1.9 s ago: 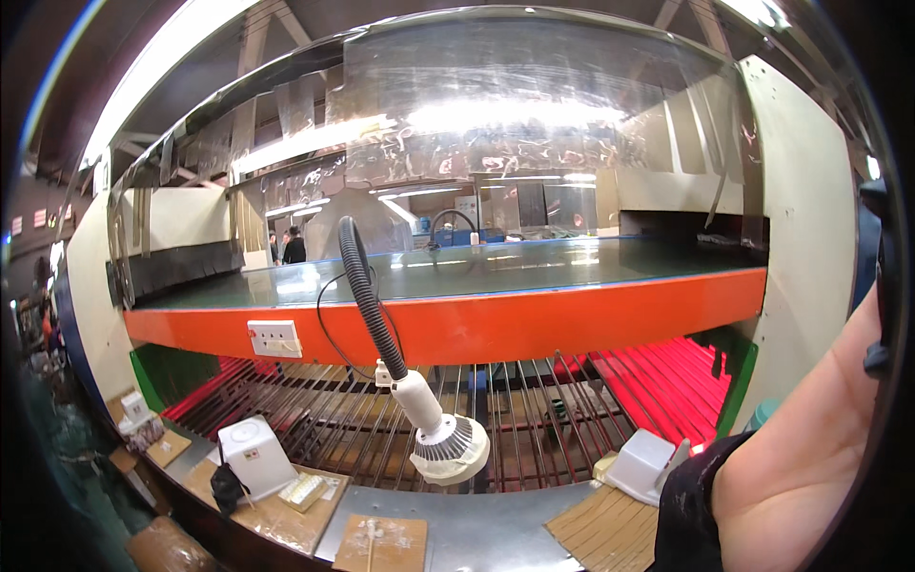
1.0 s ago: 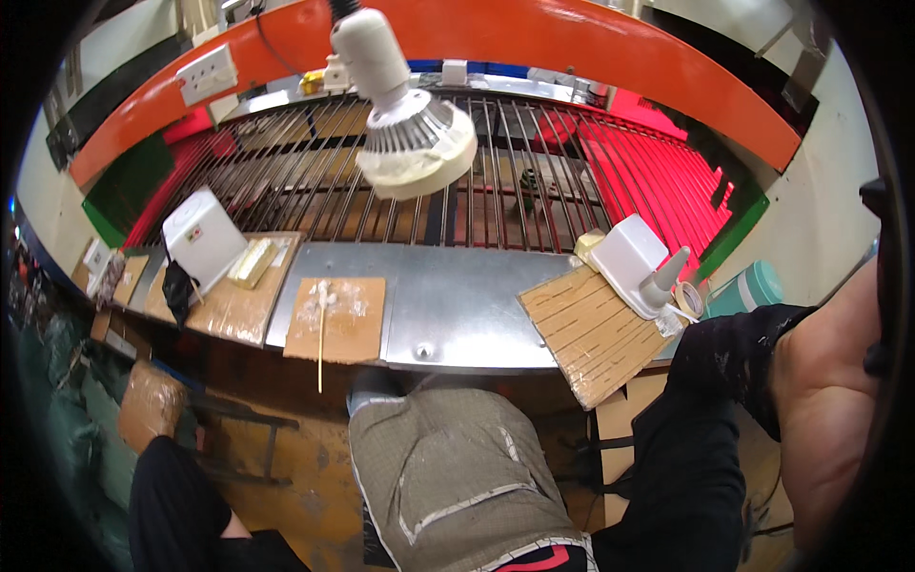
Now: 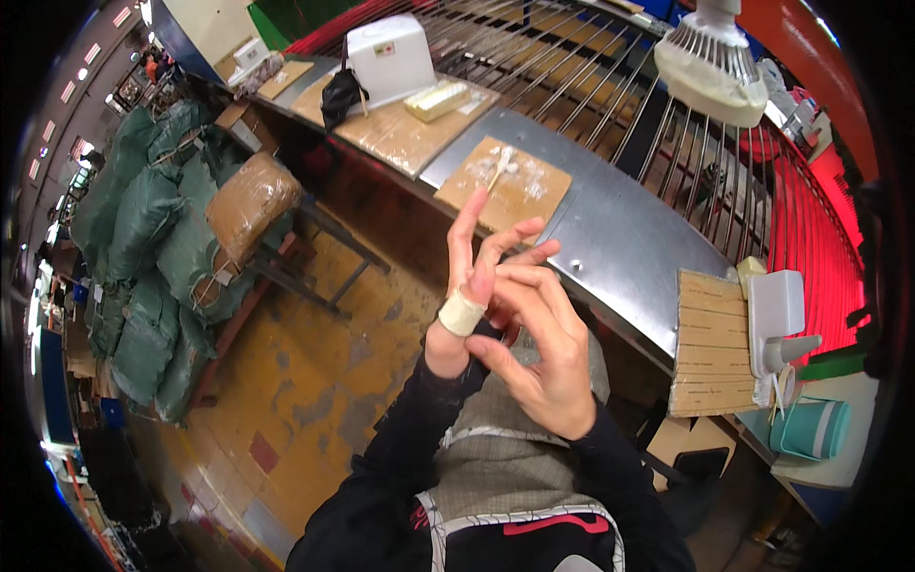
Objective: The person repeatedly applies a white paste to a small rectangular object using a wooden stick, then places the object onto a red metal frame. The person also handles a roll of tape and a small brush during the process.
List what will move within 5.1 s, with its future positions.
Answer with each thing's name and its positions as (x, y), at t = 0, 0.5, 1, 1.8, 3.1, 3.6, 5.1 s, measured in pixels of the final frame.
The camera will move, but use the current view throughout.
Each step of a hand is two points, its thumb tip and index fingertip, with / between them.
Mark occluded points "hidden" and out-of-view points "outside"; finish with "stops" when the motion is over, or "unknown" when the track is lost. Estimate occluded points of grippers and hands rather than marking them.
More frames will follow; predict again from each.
small cream tape ring: (460, 313) (524, 359) (508, 273) (565, 341) (565, 327) (579, 308) hidden
left hand: (465, 251)/(480, 188) (575, 369)/(607, 271) (526, 223)/(490, 164) (599, 293)/(601, 226) (596, 301)/(519, 197) (585, 295)/(517, 209) (610, 373)/(643, 340)
right hand: (477, 343)/(490, 285) (603, 324)/(580, 347) (525, 343)/(528, 324) (543, 373)/(601, 305) (639, 309)/(653, 312) (566, 316)/(596, 282) (593, 389)/(598, 369)

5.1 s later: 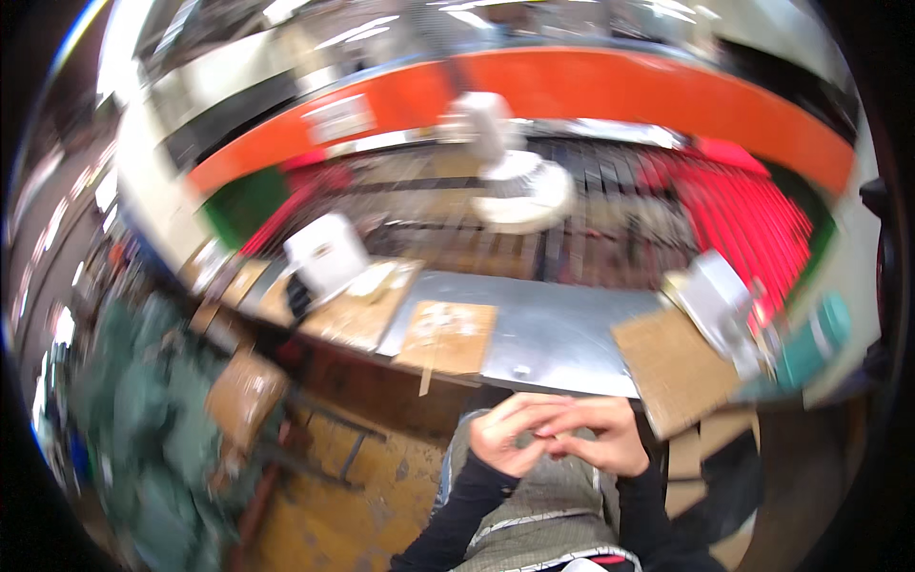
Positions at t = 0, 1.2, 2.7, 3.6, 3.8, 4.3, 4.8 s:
small cream tape ring: hidden (608, 376) (654, 333) hidden hidden hidden hidden
left hand: (559, 431)/(567, 397) (590, 378)/(593, 363) (669, 389)/(672, 385) (596, 257)/(603, 254) (598, 266)/(603, 261) (692, 438)/(707, 433) (718, 478)/(716, 459)
right hand: (547, 447)/(543, 432) (650, 465)/(663, 445) (824, 467)/(837, 446) (736, 421)/(740, 413) (730, 426)/(733, 417) (730, 465)/(759, 451) (728, 486)/(757, 465)

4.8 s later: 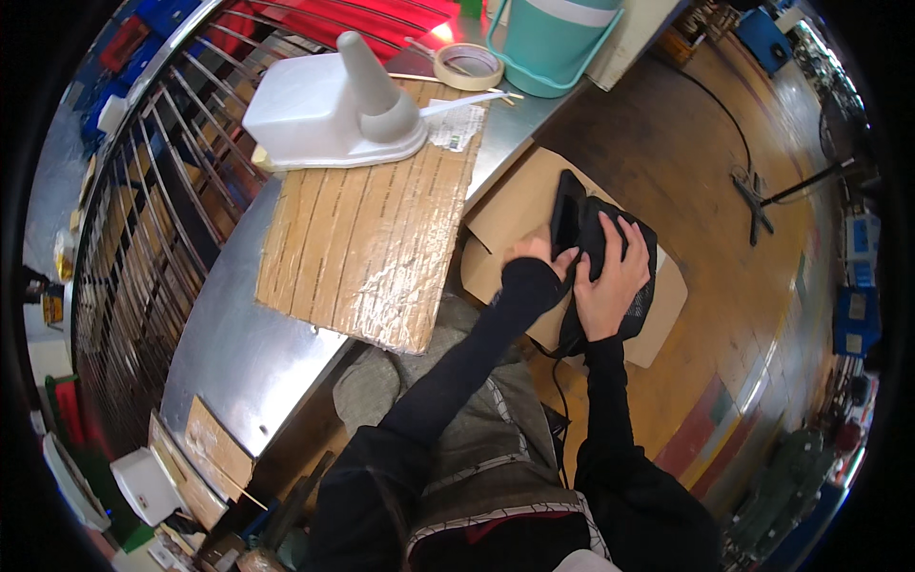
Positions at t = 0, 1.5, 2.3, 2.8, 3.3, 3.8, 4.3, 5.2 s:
black smartphone: (568, 214) (226, 368) (221, 376) stops
black mesh waist bag: (612, 275) (459, 438) stops
brown cardboard box with lid: (572, 257) (572, 257) (601, 265) (617, 291) (595, 281) (575, 277) (565, 276) (558, 281)
black case with barcode label: hidden hidden hidden (548, 244) (543, 295) (496, 402) (535, 401) (623, 224)
left hand: (567, 252)/(544, 233) (226, 370)/(205, 360) (510, 358)/(520, 345) (524, 200)/(591, 173) (498, 204)/(535, 170) (518, 304)/(523, 283) (517, 292)/(522, 261) (547, 341)/(560, 308)
right hand: (589, 257)/(608, 214) (515, 375)/(518, 355) (578, 307)/(586, 287) (529, 278)/(533, 270) (574, 300)/(563, 276) (579, 377)/(518, 332) (595, 399)/(558, 331) (613, 245)/(613, 234)

